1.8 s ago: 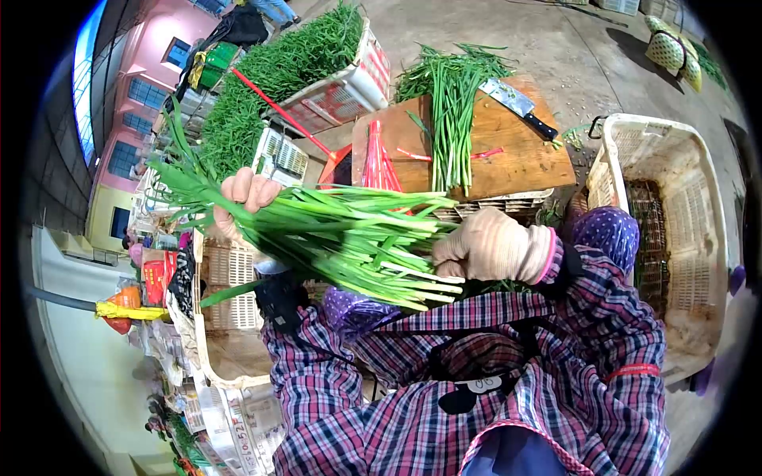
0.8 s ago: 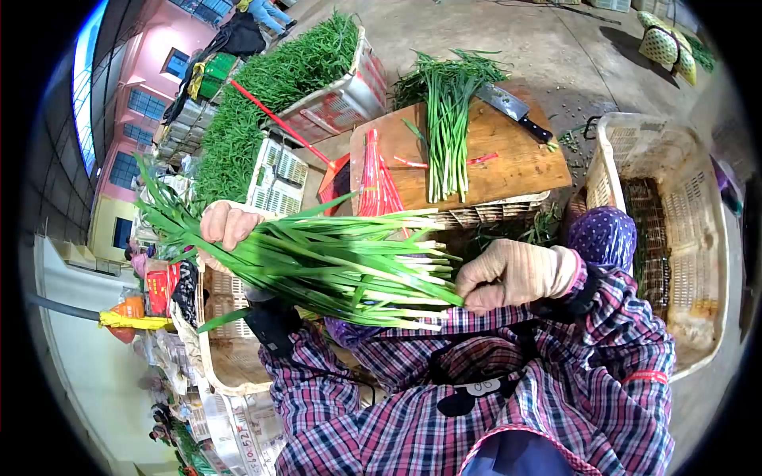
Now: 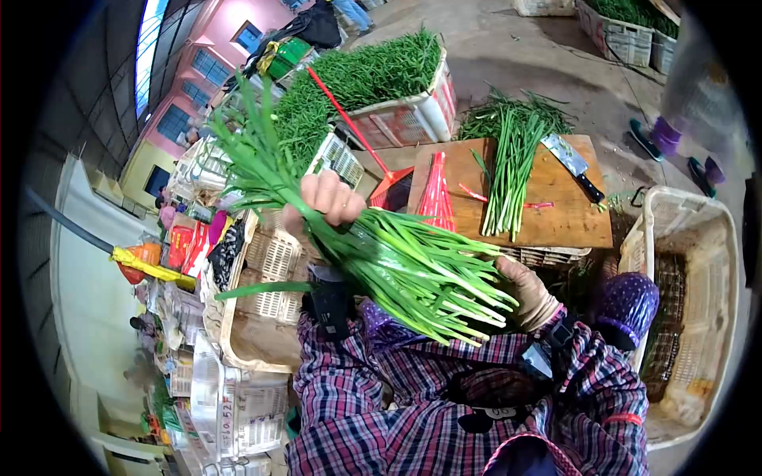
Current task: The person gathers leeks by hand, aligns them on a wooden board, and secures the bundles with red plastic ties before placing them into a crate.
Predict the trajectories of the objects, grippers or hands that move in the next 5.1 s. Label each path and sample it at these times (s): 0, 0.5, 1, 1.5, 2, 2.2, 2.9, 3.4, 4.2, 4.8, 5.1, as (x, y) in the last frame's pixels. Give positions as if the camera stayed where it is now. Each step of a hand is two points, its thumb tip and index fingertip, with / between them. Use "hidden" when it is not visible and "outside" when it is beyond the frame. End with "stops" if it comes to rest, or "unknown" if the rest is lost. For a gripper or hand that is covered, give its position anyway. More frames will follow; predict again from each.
bunch of green leeks: (357, 242) (363, 233) (369, 232) (356, 230) (371, 223) (377, 218) (391, 217) (388, 215) (401, 218) (433, 233) (457, 222)
left hand: (290, 205)/(304, 212) (296, 179)/(306, 192) (313, 172)/(320, 176) (301, 176)/(319, 178) (329, 173)/(344, 165) (340, 158)/(359, 156) (347, 156)/(369, 156) (352, 168)/(370, 169) (342, 174)/(357, 172) (360, 185)/(378, 178) (383, 170)/(395, 161)
right hand: (504, 256)/(477, 255) (536, 254)/(523, 256) (515, 243)/(516, 200) (490, 248)/(501, 247) (525, 283)/(527, 281) (549, 255)/(550, 226) (481, 298)/(489, 286) (467, 293)/(471, 289) (534, 259)/(534, 260) (679, 439)/(678, 438) outside

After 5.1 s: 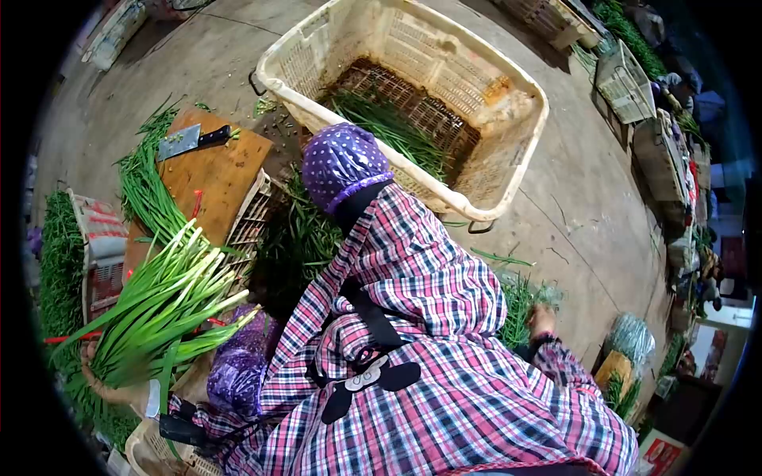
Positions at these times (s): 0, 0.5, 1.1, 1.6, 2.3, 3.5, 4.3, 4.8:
bunch of green leeks: (149, 315) (115, 339) (84, 345) (77, 233) (91, 243) outside outside outside
left hand: (92, 364)/(85, 353) (76, 354)/(78, 343) (69, 334)/(73, 319) (81, 224)/(87, 222) (99, 247)/(98, 221) outside outside outside
right hand: (534, 302)/(533, 302) (530, 238)/(529, 231) (165, 355)/(102, 285) (144, 285)/(128, 220) (112, 287)/(107, 279) (78, 312)/(89, 317) (128, 293)/(131, 292) (136, 272)/(141, 266)

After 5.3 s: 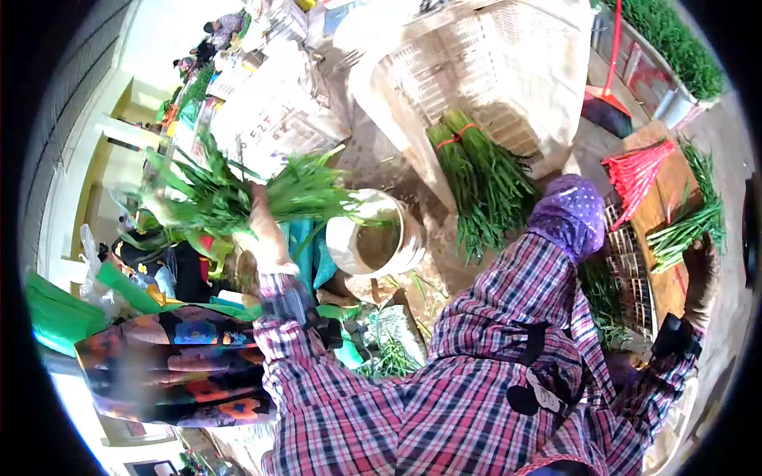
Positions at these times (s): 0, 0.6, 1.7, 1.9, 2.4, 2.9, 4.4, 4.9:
bunch of green leeks: (262, 200) (280, 189) (684, 59) (687, 109) (702, 166) (710, 186) (687, 168) (681, 170)
left hand: (270, 201)/(257, 190) (293, 193)/(278, 172) unknown
right hand: (711, 248)/(704, 230) (717, 269)/(710, 259) (695, 326)/(692, 314) (685, 344)/(683, 332) (688, 354)/(689, 342) (674, 290)/(668, 292) (675, 264)/(687, 264) (676, 255)/(680, 254)

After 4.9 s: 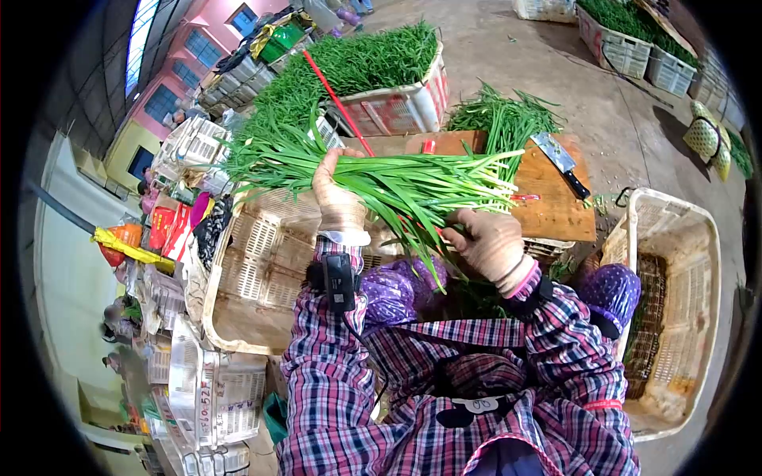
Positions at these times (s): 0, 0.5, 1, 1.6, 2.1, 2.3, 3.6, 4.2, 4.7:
bunch of green leeks: (381, 182) (385, 186) (389, 187) (398, 175) (403, 183) (401, 190) (394, 198) (407, 177) (425, 180)
left hand: (333, 147)/(349, 150) (342, 150)/(356, 154) (331, 160)/(348, 159) (341, 150)/(354, 148) (348, 154)/(360, 153) (346, 158)/(359, 159) (333, 170)/(347, 166) (348, 156)/(362, 154) (365, 150)/(378, 149)
right hand: (448, 229)/(454, 220) (467, 214)/(471, 213) (525, 244)/(526, 237) (579, 472)/(578, 473) (577, 417)/(578, 419) (535, 312)/(533, 303) (544, 287)/(546, 289) outside (555, 473)/(552, 473)

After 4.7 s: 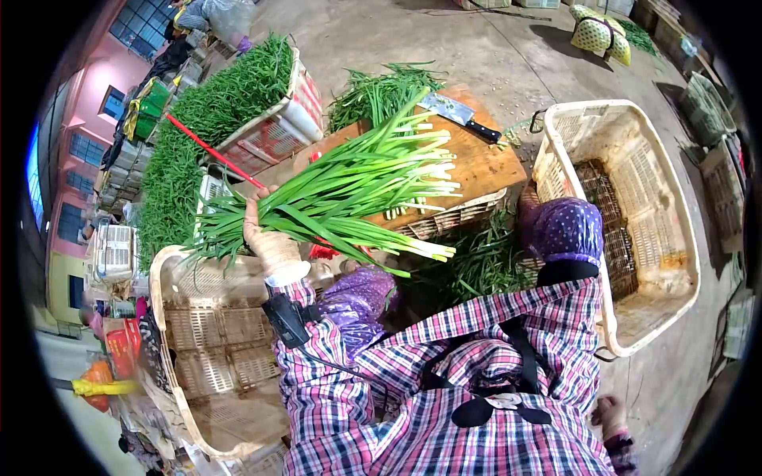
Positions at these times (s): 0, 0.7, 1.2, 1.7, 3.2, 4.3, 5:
bunch of green leeks: (324, 200) (319, 233) (315, 238) (330, 245) (259, 269) (304, 269) (291, 268)
left hand: (249, 198)/(261, 191) (231, 238)/(248, 227) (228, 240)/(247, 234) (235, 231)/(247, 224) (162, 268)/(171, 267) (213, 288)/(222, 293) (205, 268)/(219, 265)
right hand: (600, 396)/(597, 398) (433, 260)/(426, 231) (487, 276)/(479, 267) (448, 246)/(440, 224) (510, 267)/(487, 241) (406, 259)/(404, 233) (485, 243)/(473, 223)

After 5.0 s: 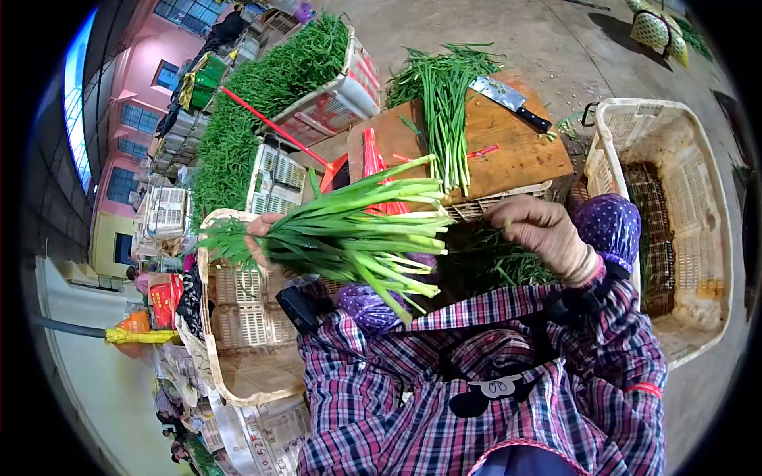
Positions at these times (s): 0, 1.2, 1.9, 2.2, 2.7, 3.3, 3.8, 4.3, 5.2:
bunch of green leeks: (327, 238) (284, 239) (309, 231) (318, 225) (334, 230) (315, 237) (289, 238) (301, 191) (529, 105)
left hand: (247, 232)/(259, 230) (206, 232)/(209, 230) (219, 222)/(238, 220) (234, 226)/(253, 221) (255, 229)/(271, 223) (241, 226)/(254, 228) (204, 226)/(212, 231) (258, 155)/(278, 153) (536, 50)/(523, 56)
right hand: (507, 236)/(499, 214) (609, 238)/(614, 229) (422, 276)/(407, 264) (433, 256)/(421, 228) (410, 240)/(410, 210) (468, 263)/(469, 256) (519, 213)/(506, 185) (508, 219)/(506, 180) (512, 140)/(486, 120)

